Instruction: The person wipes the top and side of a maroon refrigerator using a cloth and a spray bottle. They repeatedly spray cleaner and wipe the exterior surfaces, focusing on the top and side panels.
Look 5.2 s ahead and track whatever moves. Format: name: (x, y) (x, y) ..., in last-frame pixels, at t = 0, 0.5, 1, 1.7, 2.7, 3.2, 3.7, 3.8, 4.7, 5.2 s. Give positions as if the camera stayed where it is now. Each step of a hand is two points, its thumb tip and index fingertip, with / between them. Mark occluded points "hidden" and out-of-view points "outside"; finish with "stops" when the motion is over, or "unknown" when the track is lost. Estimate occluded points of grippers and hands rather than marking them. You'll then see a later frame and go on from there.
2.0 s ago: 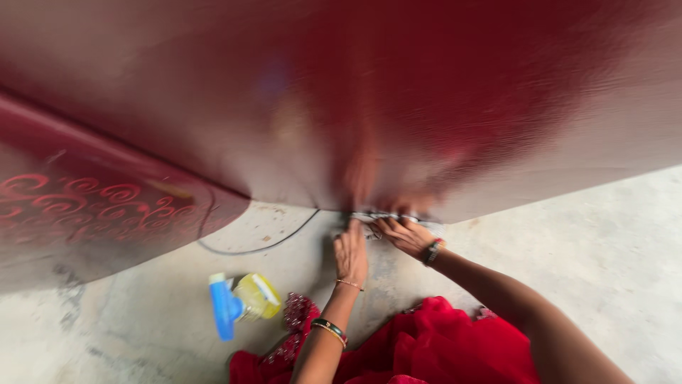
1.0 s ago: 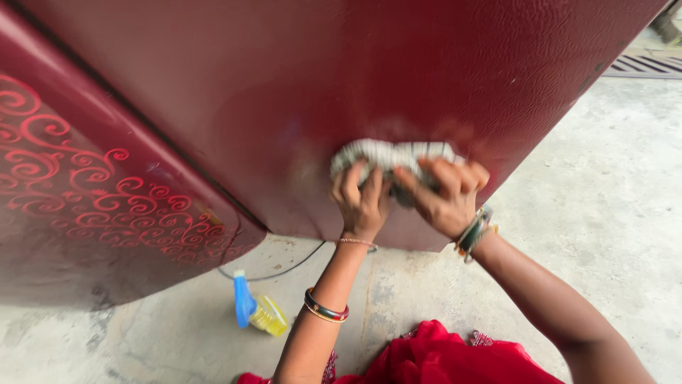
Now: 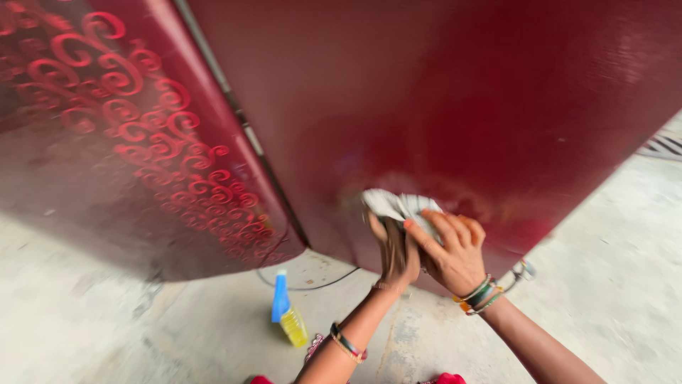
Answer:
white striped cloth: (405, 210) (389, 175) (370, 233) (342, 199) (400, 244) (442, 240) (469, 270) (472, 278) (480, 264) (461, 258)
left hand: (413, 228)/(388, 202) (399, 165)/(349, 137) (386, 237)/(355, 220) (334, 182)/(300, 176) (386, 216)/(400, 226) (439, 228)/(423, 257) (456, 234)/(470, 252) (468, 239)/(473, 259) (467, 271)/(470, 273) (435, 261)/(443, 260)
right hand: (421, 243)/(411, 222) (525, 210)/(556, 198) (531, 212)/(557, 192) (535, 220)/(574, 203) (448, 257)/(458, 237) (448, 270)/(454, 216) (482, 281)/(490, 242) (470, 309)/(488, 253) (480, 278)/(480, 270) (468, 279)/(455, 267)

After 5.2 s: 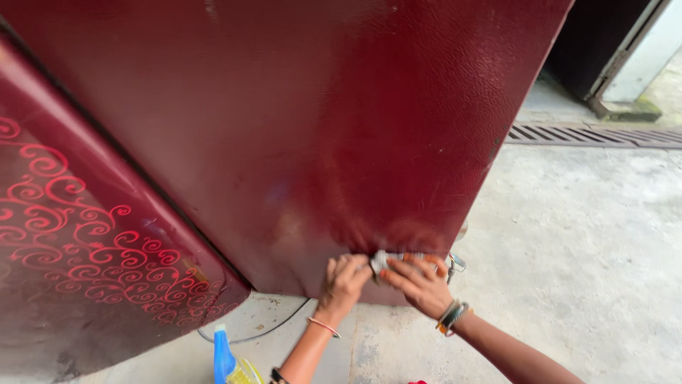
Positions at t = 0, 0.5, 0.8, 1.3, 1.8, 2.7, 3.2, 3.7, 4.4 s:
white striped cloth: (386, 261) (292, 229) (301, 263) (378, 302) (454, 228) (411, 299) (452, 168) (411, 243) (376, 182)
left hand: (364, 271)/(370, 268) (277, 228)/(266, 225) (287, 268)/(281, 261) (369, 292)/(366, 289) (435, 243)/(453, 228) (387, 214)/(353, 182) (376, 211)/(342, 174) (272, 199)/(245, 169) (115, 300)/(92, 283)
right hand: (398, 279)/(383, 272) (319, 244)/(294, 239) (332, 277)/(307, 271) (394, 309)/(386, 297) (435, 235)/(466, 210) (422, 306)/(407, 287) (456, 172)/(463, 167) (382, 249)/(363, 243) (388, 196)/(373, 174)

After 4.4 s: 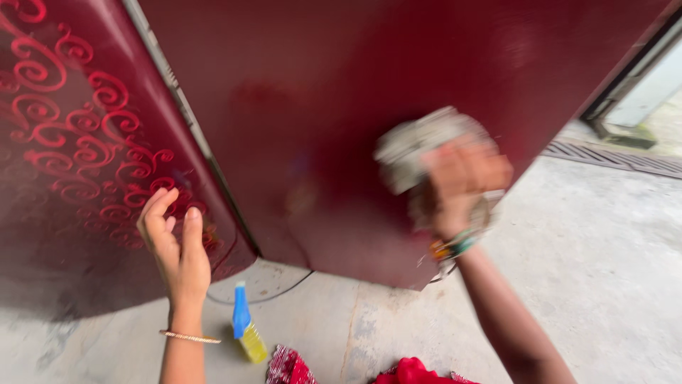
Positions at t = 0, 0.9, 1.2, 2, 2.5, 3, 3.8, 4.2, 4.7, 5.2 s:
white striped cloth: (432, 155) (392, 263) (387, 239) (325, 245) (303, 230) (295, 256) (386, 241) (293, 241) (402, 259) (342, 199)
yellow spray bottle with blue nozzle: (247, 329) (260, 315) (268, 307) (256, 293) (253, 307) (264, 313) (258, 318) (260, 317) (262, 315) (285, 310)
left hand: (193, 214)/(175, 195) (280, 315)/(266, 283) (294, 298)/(283, 275) (279, 282)/(269, 262) (273, 306)/(262, 279) (279, 317)/(274, 286) (278, 321)/(269, 291) (279, 322)/(270, 291) (282, 320)/(272, 288) (315, 310)/(305, 285)
right hand: (438, 170)/(432, 147) (401, 283)/(372, 265) (393, 240)/(388, 230) (338, 254)/(316, 245) (319, 242)/(300, 235) (304, 260)/(289, 251) (389, 258)/(376, 251) (307, 254)/(287, 245) (411, 278)/(392, 265) (343, 196)/(334, 182)

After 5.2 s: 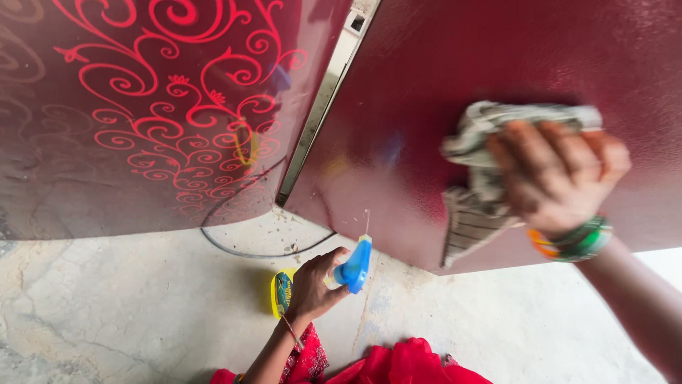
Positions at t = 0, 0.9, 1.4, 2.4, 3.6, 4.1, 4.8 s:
white striped cloth: (501, 165) (436, 250) (361, 128) (538, 208) (488, 209) (591, 146) (436, 221)
yellow spray bottle with blue nozzle: (322, 277) (312, 282) (308, 284) (364, 270) stops
left hand: (361, 283)/(348, 252) (340, 295)/(327, 252) (331, 295)/(326, 254) (373, 296)/(390, 239) (449, 203)/(478, 200) (510, 140)/(538, 128) (415, 237)/(411, 207)
right hand: (501, 161)/(498, 140) (435, 260)/(410, 255) (377, 152)/(361, 132) (553, 227)/(542, 208) (459, 222)/(456, 208) (608, 168)/(630, 166) (446, 231)/(448, 219)

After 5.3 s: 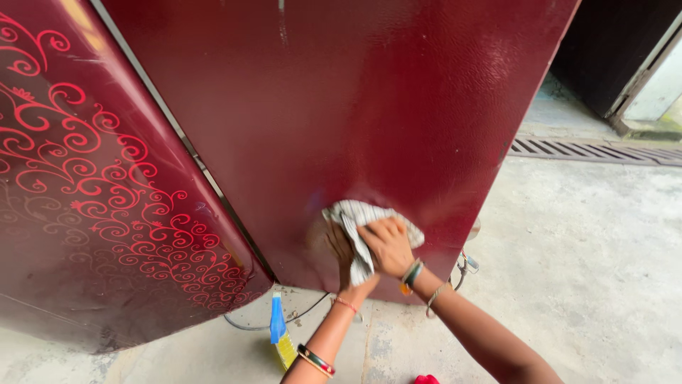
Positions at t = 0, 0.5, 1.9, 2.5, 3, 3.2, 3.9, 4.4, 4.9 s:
white striped cloth: (368, 229) (386, 216) (355, 213) (353, 266) (367, 209) (395, 182) (405, 279) (390, 240) (388, 236)
left hand: (381, 251)/(346, 220) (399, 234)/(373, 208) (371, 227)/(367, 211) (364, 279)/(355, 255) (383, 233)/(387, 218) (412, 210)/(420, 195) (425, 297)/(413, 262) (405, 269)/(378, 231) (404, 266)/(371, 235)
right hand: (364, 245)/(357, 225) (379, 225)/(374, 207) (361, 214)/(352, 205) (355, 271)/(344, 257) (370, 220)/(362, 209) (412, 185)/(402, 177) (412, 293)/(400, 284) (389, 249)/(377, 237) (390, 257)/(380, 233)

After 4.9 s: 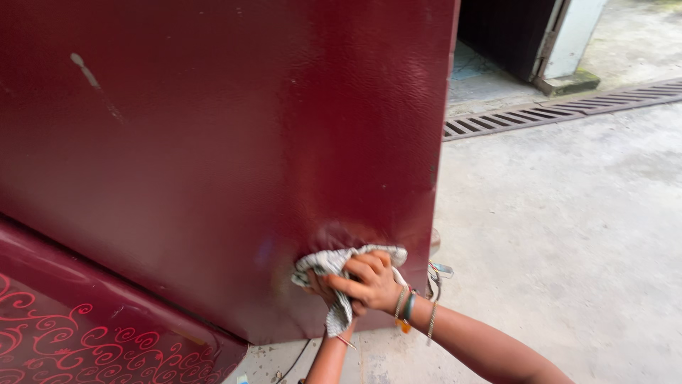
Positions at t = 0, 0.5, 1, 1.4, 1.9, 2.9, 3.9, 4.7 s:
white striped cloth: (341, 269) (353, 303) (339, 270) (375, 249) (376, 305) (367, 252) (357, 236) (376, 303)
left hand: (368, 291)/(326, 269) (385, 310)/(348, 272) (374, 302)/(321, 263) (392, 270)/(355, 244) (395, 321)/(376, 286) (373, 267)/(337, 239) (363, 291)/(341, 252) (269, 252)/(163, 255)
right hand: (343, 300)/(327, 276) (362, 324)/(342, 307) (343, 291)/(326, 271) (371, 266)/(360, 255) (380, 317)/(362, 308) (350, 294)/(343, 261) (343, 287)/(360, 245) (366, 332)/(346, 320)

